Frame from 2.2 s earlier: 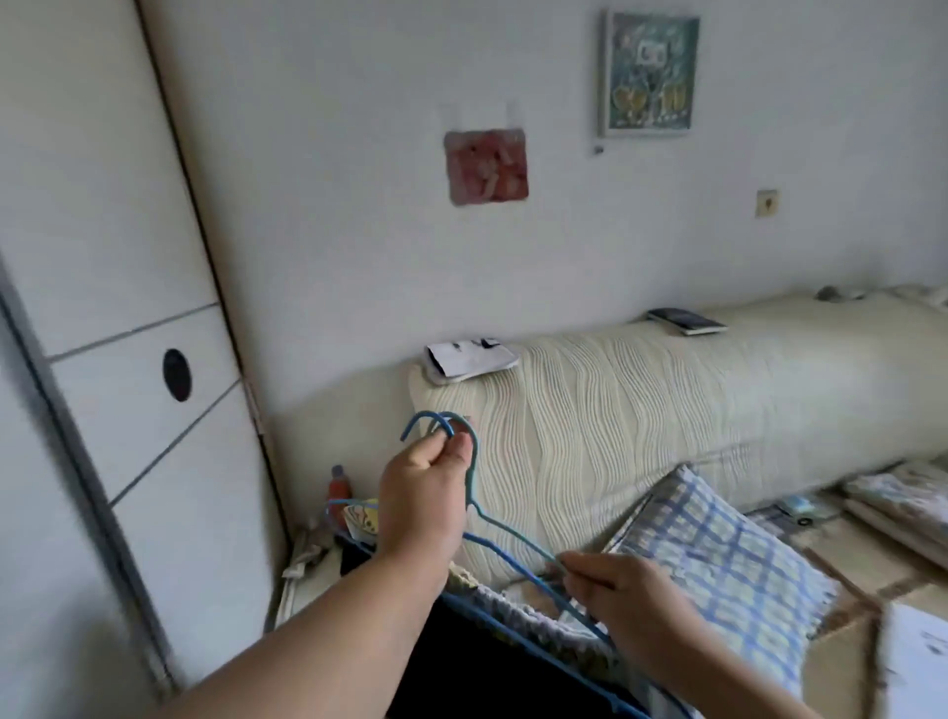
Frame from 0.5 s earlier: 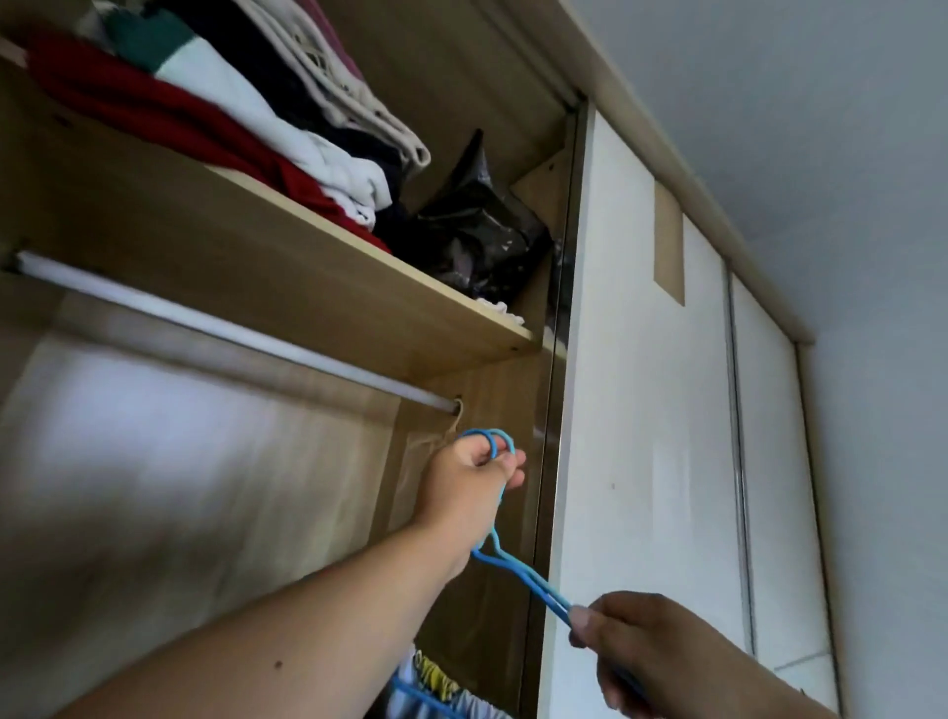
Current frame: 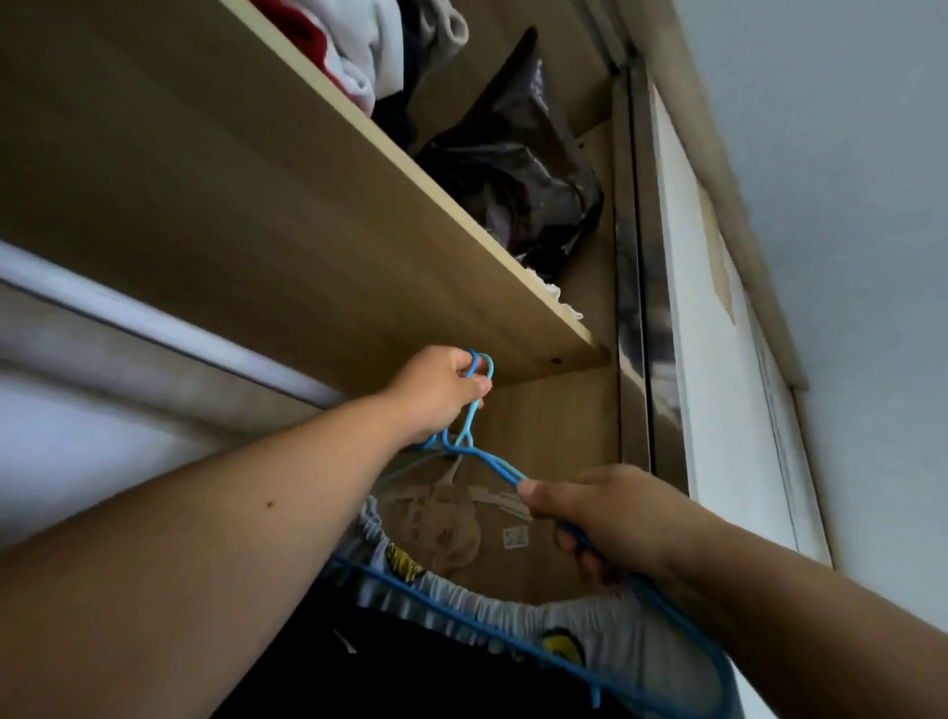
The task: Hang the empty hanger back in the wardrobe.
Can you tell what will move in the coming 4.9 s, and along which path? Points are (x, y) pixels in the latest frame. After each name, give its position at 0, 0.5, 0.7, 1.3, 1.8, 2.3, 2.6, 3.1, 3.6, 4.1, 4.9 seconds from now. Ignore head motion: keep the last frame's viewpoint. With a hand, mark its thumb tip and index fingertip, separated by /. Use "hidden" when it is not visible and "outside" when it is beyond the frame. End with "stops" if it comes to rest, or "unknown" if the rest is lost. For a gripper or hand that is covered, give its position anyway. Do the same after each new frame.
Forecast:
blue hangers with black and grey cartoon-print garments: (459, 637) (416, 599) (417, 612) (410, 636) hidden hidden hidden hidden hidden hidden hidden
left hand: (489, 382)/(484, 373) (450, 422)/(427, 413) (442, 443)/(418, 421) (440, 461)/(444, 413) unknown
right hand: (513, 475)/(532, 530) (446, 493)/(463, 518) (442, 520)/(455, 543) (445, 535)/(478, 480) outside unknown

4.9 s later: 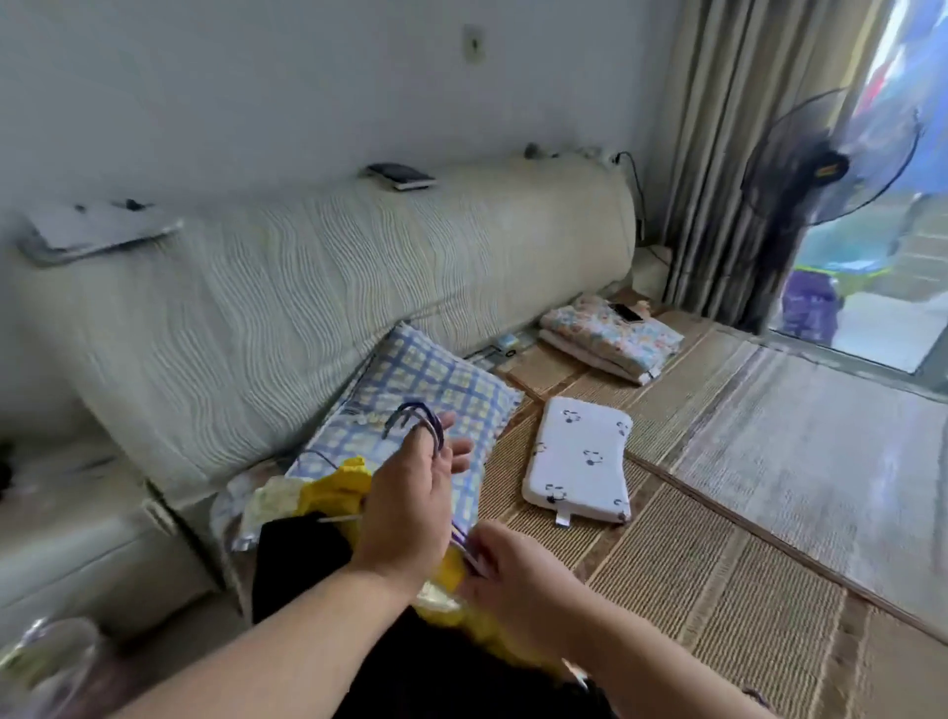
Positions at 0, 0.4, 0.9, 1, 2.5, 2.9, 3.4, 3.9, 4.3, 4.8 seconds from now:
hangers with black trousers and yellow top: (415, 645) outside hidden hidden hidden hidden hidden hidden hidden hidden

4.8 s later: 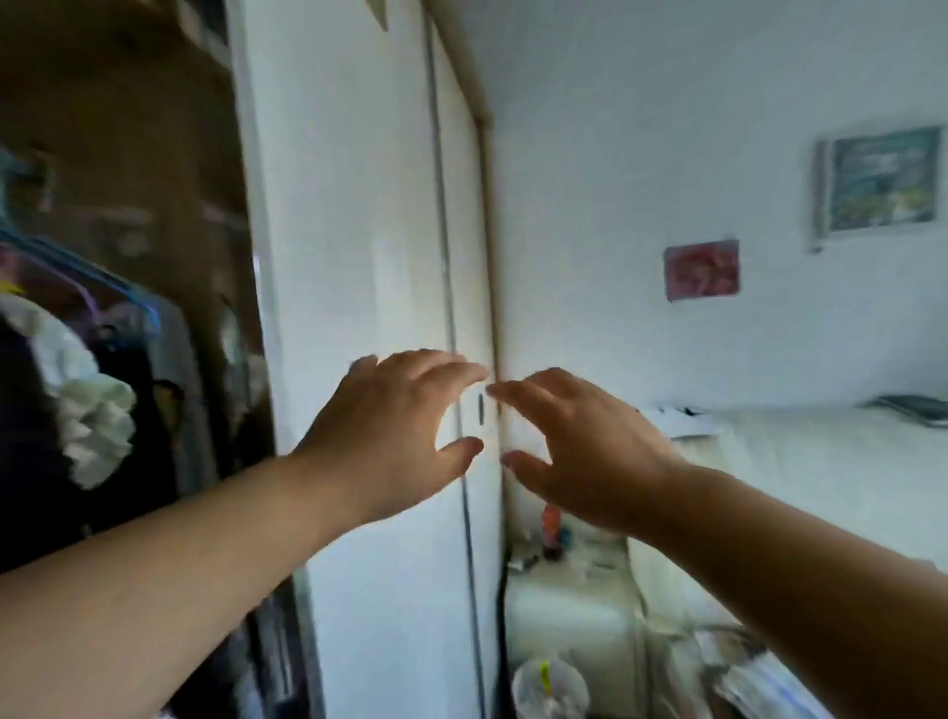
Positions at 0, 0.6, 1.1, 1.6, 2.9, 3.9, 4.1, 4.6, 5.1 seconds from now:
left hand: (483, 438)/(487, 365) outside unknown
right hand: (492, 444)/(479, 368) outside unknown

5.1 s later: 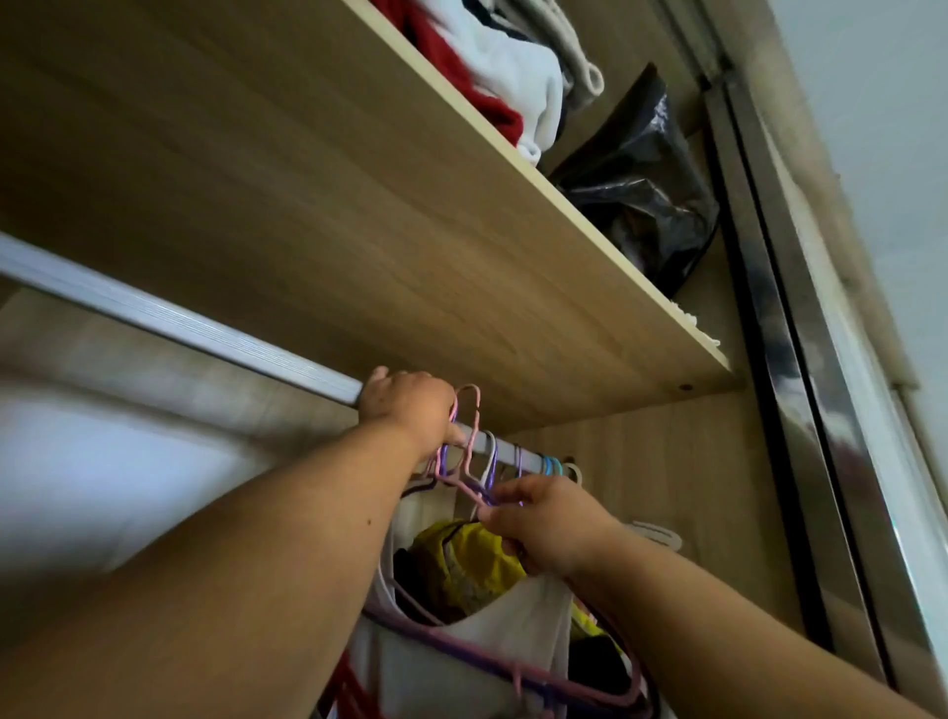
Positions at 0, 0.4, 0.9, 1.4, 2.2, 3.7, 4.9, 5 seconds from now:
hangers with white, red and grey tank tops: (467, 660) (461, 670) outside hidden hidden hidden outside outside
left hand: (471, 426)/(445, 408) (467, 444)/(447, 408) (566, 505)/(554, 436) unknown
right hand: (476, 505)/(477, 492) (467, 536)/(460, 529) (626, 602)/(624, 521) unknown

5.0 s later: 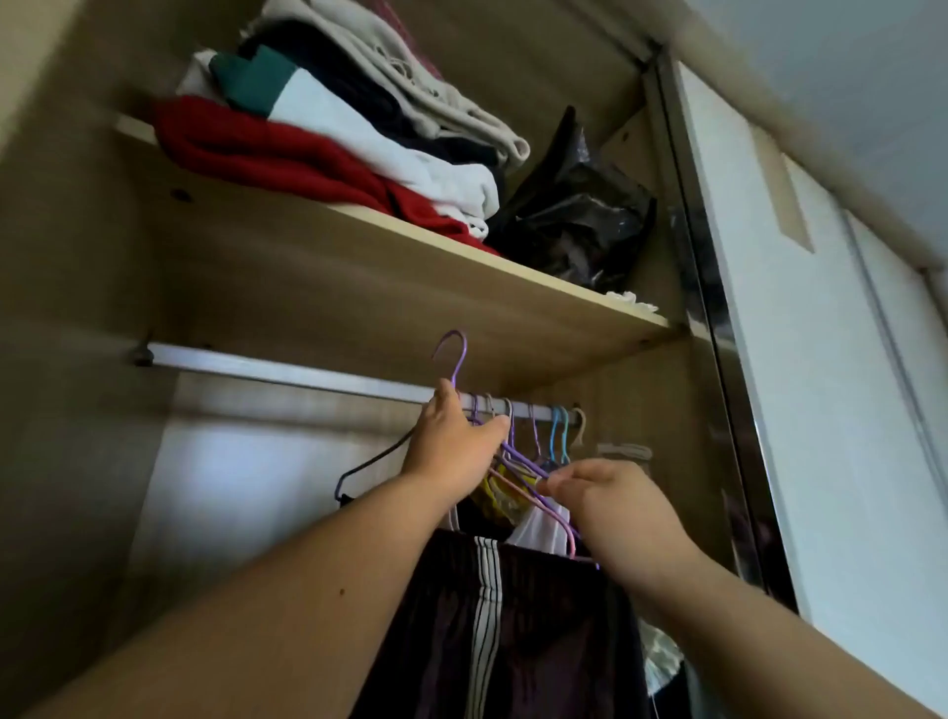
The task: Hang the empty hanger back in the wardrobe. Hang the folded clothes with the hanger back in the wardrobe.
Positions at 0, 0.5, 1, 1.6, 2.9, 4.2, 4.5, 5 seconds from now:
dark side-striped shorts on purple hanger: (489, 630) (470, 548) outside stops
left hand: (503, 410)/(443, 373) (475, 446)/(474, 445) (546, 535)/(518, 474) unknown
right hand: (554, 475)/(530, 494) (496, 465)/(481, 474) (542, 513)/(515, 476) unknown

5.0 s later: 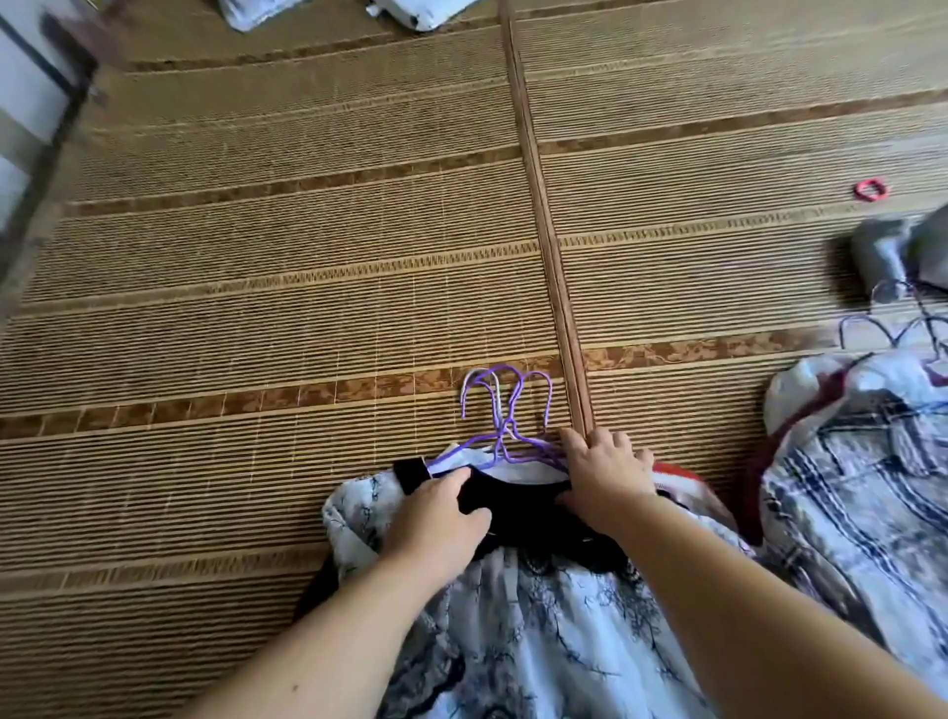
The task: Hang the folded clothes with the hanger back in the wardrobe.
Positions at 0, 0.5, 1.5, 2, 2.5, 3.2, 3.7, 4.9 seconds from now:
left hand: (481, 507)/(469, 465) (528, 453)/(484, 442) unknown
right hand: (555, 492)/(567, 427) (551, 518)/(577, 508) unknown

